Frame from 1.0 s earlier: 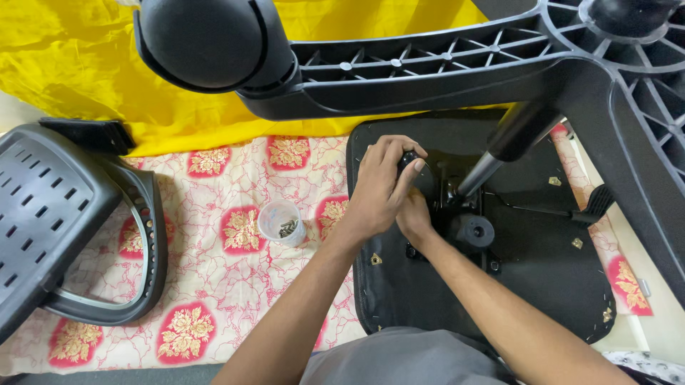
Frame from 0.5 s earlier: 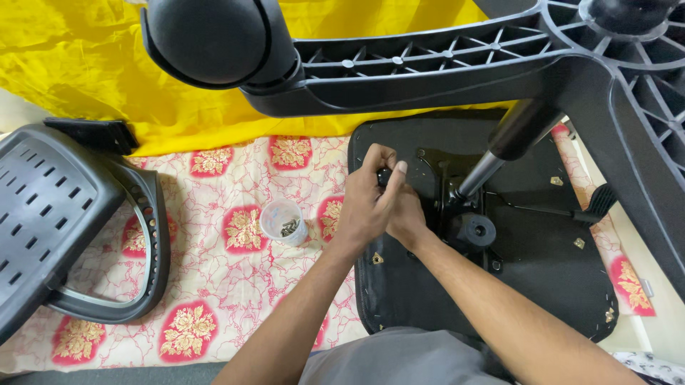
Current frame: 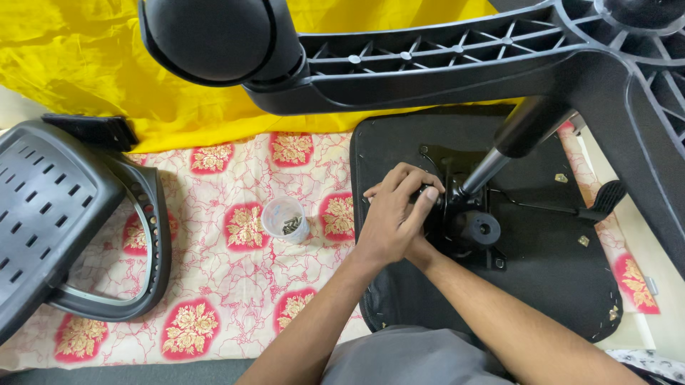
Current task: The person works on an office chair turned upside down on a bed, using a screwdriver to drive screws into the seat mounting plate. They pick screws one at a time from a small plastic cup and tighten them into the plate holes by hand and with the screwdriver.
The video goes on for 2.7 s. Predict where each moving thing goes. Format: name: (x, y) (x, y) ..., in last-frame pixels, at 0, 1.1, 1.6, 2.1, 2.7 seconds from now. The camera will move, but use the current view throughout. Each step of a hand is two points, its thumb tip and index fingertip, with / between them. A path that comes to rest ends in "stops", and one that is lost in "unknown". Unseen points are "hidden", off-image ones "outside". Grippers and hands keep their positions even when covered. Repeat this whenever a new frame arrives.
black-handled screwdriver: (425, 196) (371, 159) (369, 162) (371, 207) (403, 172)
left hand: (433, 193)/(437, 186) (372, 146)/(378, 137) (388, 144)/(374, 143) (382, 197)/(387, 187) (379, 206)/(380, 185)
right hand: (370, 199)/(359, 183) (359, 189)/(367, 184) (369, 188)/(372, 181) (363, 171)/(363, 175) (388, 174)/(407, 170)

